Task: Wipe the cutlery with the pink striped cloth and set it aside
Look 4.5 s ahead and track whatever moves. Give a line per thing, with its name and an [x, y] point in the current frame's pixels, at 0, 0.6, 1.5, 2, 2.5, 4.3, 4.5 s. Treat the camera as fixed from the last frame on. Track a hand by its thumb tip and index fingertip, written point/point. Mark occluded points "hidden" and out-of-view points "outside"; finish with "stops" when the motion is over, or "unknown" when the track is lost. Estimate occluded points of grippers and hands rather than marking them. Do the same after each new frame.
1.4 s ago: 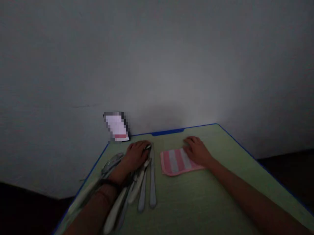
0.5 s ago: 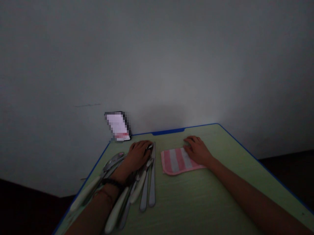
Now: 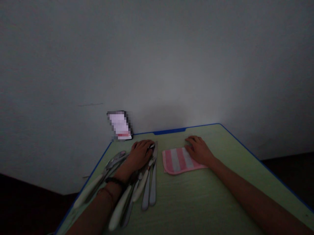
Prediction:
pile of cutlery: [124, 187] [124, 187] [124, 187] [124, 187] [124, 187] [122, 176] [123, 174]
left hand: [151, 150]/[154, 144] [151, 150]/[154, 144] [148, 148]/[148, 146] [144, 181]/[135, 179] [125, 187]/[124, 180] unknown
right hand: [187, 146]/[186, 140] [187, 146]/[186, 140] [187, 147]/[186, 140] [187, 147]/[186, 140] [187, 147]/[186, 140] outside/[109, 227] [131, 216]/[121, 200]

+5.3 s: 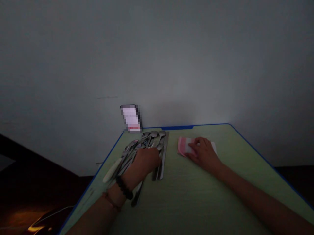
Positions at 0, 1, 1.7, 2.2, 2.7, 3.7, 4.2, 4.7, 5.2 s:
pink striped cloth: [189, 146] [206, 135] [210, 137] [208, 131] [197, 142] [201, 146] [203, 148] [207, 147] [210, 146]
small white-handled fork: [158, 153] [190, 144] [198, 136] [199, 137] [200, 144] [205, 141] [204, 150] [205, 139] [204, 138]
left hand: [157, 157]/[154, 157] [173, 153]/[170, 152] [186, 152]/[188, 151] [190, 155]/[192, 157] [193, 159]/[196, 153] [193, 160]/[197, 156] [198, 165]/[198, 172] [189, 157]/[187, 169] [189, 155]/[187, 166]
right hand: [188, 156]/[188, 146] [210, 138]/[205, 140] [217, 134]/[215, 134] [209, 140]/[206, 134] [201, 143]/[204, 138] unknown

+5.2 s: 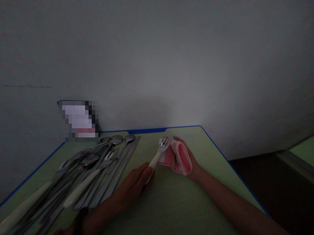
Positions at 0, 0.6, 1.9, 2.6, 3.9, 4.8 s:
pink striped cloth: [177, 157] [166, 164] [162, 160] [169, 159] [167, 163] [170, 153]
small white-handled fork: [156, 160] [151, 155] [152, 156] [153, 157] [158, 180] [158, 168]
left hand: [154, 168]/[152, 181] [149, 163]/[147, 178] [150, 164]/[147, 178] [150, 165]/[148, 179] [161, 187]/[159, 191] [156, 175]/[161, 164]
right hand: [174, 149]/[175, 139] [172, 158]/[171, 157] [169, 157]/[167, 146] [172, 150]/[172, 143] [170, 166]/[168, 161] [175, 156]/[175, 150]

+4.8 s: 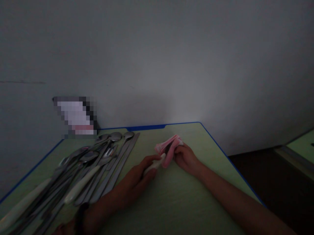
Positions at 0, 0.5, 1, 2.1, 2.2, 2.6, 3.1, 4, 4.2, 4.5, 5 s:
pink striped cloth: [169, 149] [167, 152] stops
left hand: [156, 170]/[160, 160] [159, 176]/[164, 175] [159, 177]/[164, 177] [157, 177]/[164, 180] stops
right hand: [174, 152]/[175, 146] [169, 149]/[168, 148] [169, 149]/[168, 148] [168, 153]/[168, 149] [169, 154]/[169, 150] [170, 157]/[169, 150] [169, 151]/[168, 149] [169, 154]/[169, 150] [169, 150]/[169, 149] [170, 156]/[170, 151] [170, 148]/[168, 149]

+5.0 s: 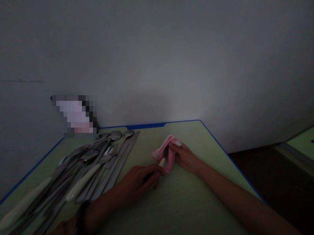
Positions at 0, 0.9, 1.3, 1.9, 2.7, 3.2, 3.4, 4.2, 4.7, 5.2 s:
pink striped cloth: [167, 151] [167, 152] [167, 152] [166, 152] [161, 138] [159, 140] [159, 141] [156, 139] [155, 141] [156, 142]
small white-handled fork: [162, 164] [162, 164] [162, 164] [162, 163] [158, 147] [155, 147] [155, 146] [152, 147] stops
left hand: [159, 175]/[164, 178] [159, 176]/[164, 178] [159, 176]/[164, 178] [162, 175]/[165, 175] [159, 151]/[159, 159] [156, 151]/[155, 158] [157, 150]/[155, 159] [151, 149]/[150, 161] stops
right hand: [170, 146]/[168, 147] [168, 147]/[168, 148] [168, 151]/[168, 148] [167, 150]/[167, 147] [164, 136]/[163, 136] [160, 137]/[160, 137] [160, 137]/[159, 137] [167, 129]/[154, 133] [162, 134]/[154, 135] [161, 135]/[155, 137]

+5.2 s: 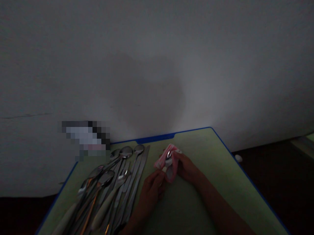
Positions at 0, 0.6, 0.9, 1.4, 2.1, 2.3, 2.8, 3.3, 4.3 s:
pink striped cloth: [168, 161] [168, 161] [168, 162] [168, 161] [168, 161] [168, 160] [169, 156] [169, 156] [168, 153]
small white-handled fork: [165, 168] [165, 168] [165, 169] [165, 168] [165, 168] [165, 168] [164, 165] [168, 166] [170, 173]
left hand: [165, 173]/[164, 182] [165, 172]/[164, 183] [165, 173]/[164, 183] [165, 173]/[164, 182] [165, 173]/[164, 181] [167, 174]/[165, 183] [164, 168]/[164, 174] [169, 171]/[168, 176] [175, 188]/[177, 178]
right hand: [173, 153]/[167, 154] [173, 153]/[166, 153] [173, 153]/[168, 155] [173, 153]/[167, 154] [170, 157]/[167, 155] [170, 157]/[167, 155] [179, 146]/[169, 149] [180, 144]/[171, 148] [174, 157]/[172, 153]

